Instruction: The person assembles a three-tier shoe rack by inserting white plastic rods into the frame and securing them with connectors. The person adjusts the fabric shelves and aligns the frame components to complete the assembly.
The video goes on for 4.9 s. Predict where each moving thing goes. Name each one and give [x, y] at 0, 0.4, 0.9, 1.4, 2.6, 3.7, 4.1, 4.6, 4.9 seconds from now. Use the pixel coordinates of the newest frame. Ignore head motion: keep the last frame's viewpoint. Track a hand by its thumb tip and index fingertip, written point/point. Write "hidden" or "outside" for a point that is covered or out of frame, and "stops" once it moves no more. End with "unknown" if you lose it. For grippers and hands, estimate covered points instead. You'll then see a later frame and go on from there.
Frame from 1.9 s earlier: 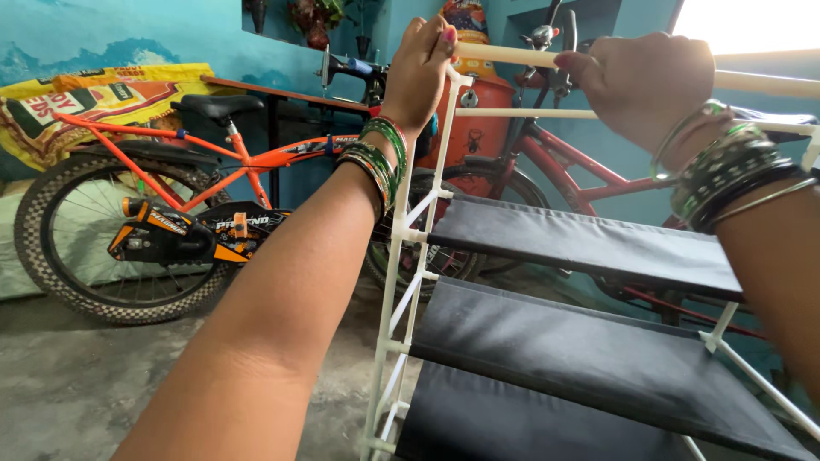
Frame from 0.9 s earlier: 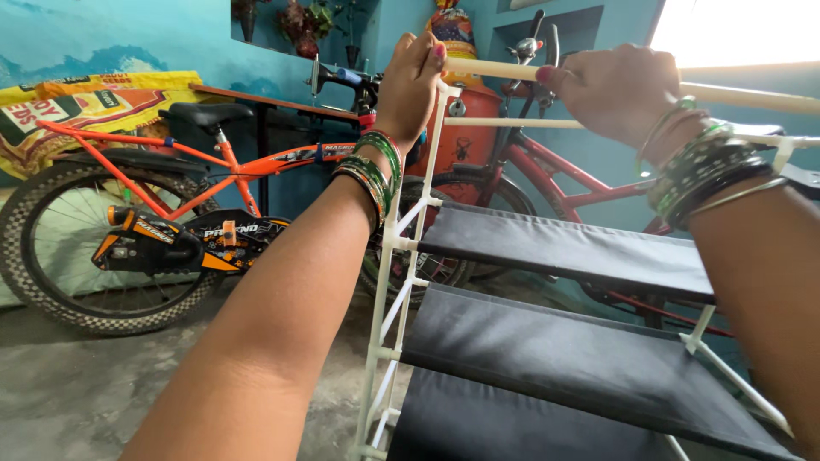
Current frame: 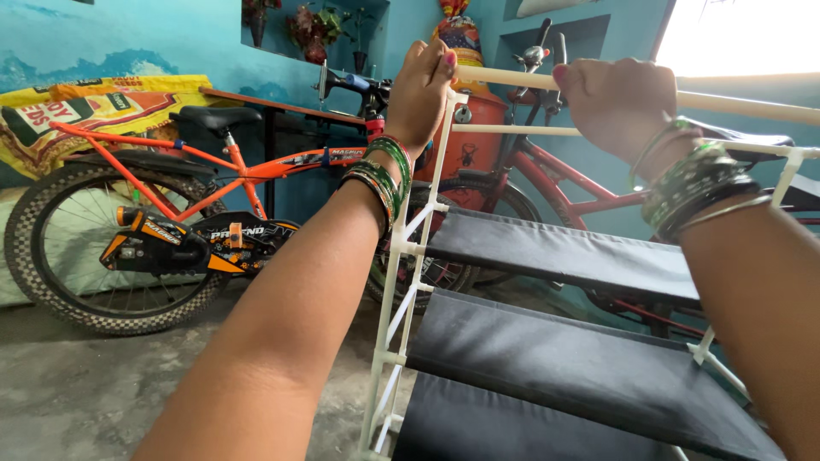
white shoe rack with grey fabric shelves: [577, 310] [578, 308] [582, 310] [575, 313] [597, 320] [605, 351] [598, 356] [611, 379] [586, 366]
long cream plastic rod: [647, 95] [646, 93] [650, 101] [638, 109] [660, 99] [668, 89] hidden hidden hidden
left hand: [449, 53]/[448, 72] [448, 53]/[448, 69] [451, 51]/[451, 69] [450, 58]/[449, 71] outside [798, 324]/[801, 310] [727, 318]/[723, 307] [527, 300]/[566, 267] [495, 329]/[523, 293]
right hand: [562, 74]/[575, 97] [549, 97]/[571, 74] [556, 90]/[569, 95] [542, 99]/[560, 101] outside outside outside outside outside

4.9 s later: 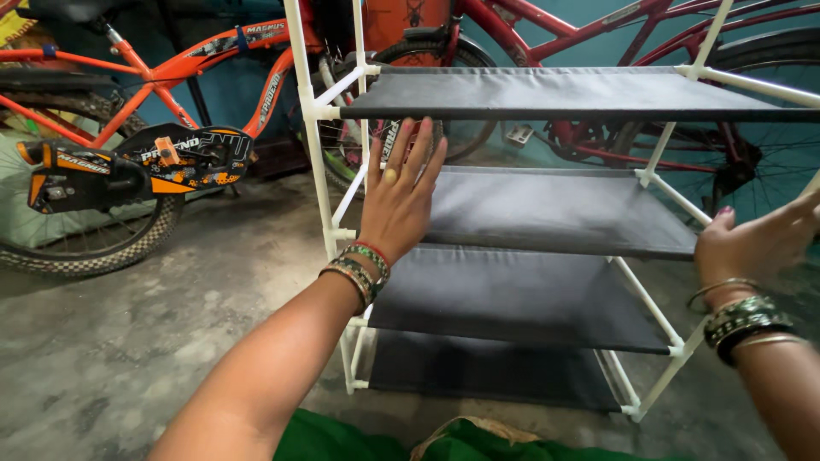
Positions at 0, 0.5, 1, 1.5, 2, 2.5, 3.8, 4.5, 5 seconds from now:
white shoe rack with grey fabric shelves: [525, 211] [522, 216] [520, 212] [518, 212] [510, 206] [486, 201] [553, 200] [495, 208] [503, 194]
left hand: [420, 185]/[441, 141] [410, 212]/[405, 202] [408, 205]/[399, 210] [392, 207]/[379, 194] [340, 205]/[339, 207] [334, 231]/[329, 238] [417, 179]/[398, 161] [381, 179]/[374, 185] [444, 199]/[434, 210]
right hand: [737, 214]/outside [698, 236]/[800, 214] [689, 232]/[795, 210] [683, 228]/[788, 205] [639, 241]/[704, 213] [523, 249]/[563, 213] [533, 216]/[532, 228] [554, 216]/[550, 222] [620, 195]/[651, 196]

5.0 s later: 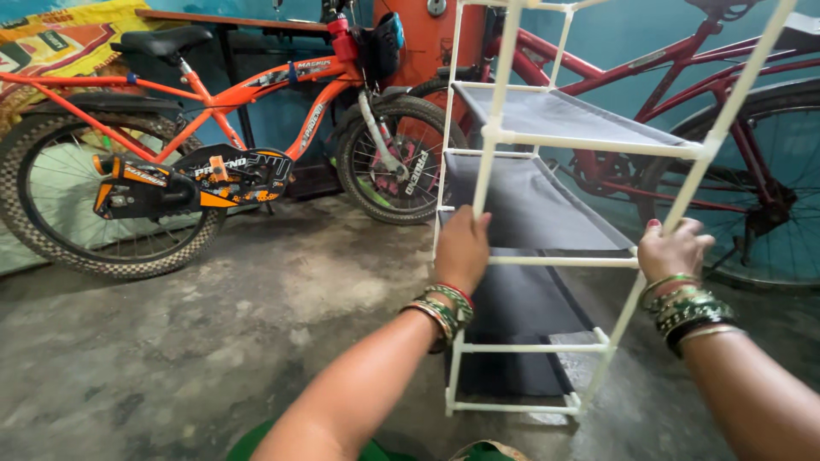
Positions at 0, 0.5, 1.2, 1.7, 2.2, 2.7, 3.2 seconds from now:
white shoe rack with grey fabric shelves: [538, 211] [595, 213] [604, 220] [595, 225] [555, 229] [554, 234] [543, 234]
left hand: [485, 211]/[474, 221] [589, 237]/[573, 236] [544, 254]/[550, 224] [565, 239]/[570, 237] [558, 253]/[562, 250] [463, 257]/[480, 229] [466, 261]/[468, 236]
right hand: [651, 220]/[682, 224] [558, 264]/[571, 245] [647, 285]/[652, 268] [736, 293]/[746, 274] [759, 280]/[779, 264] [632, 279]/[656, 247] [599, 295]/[625, 251]

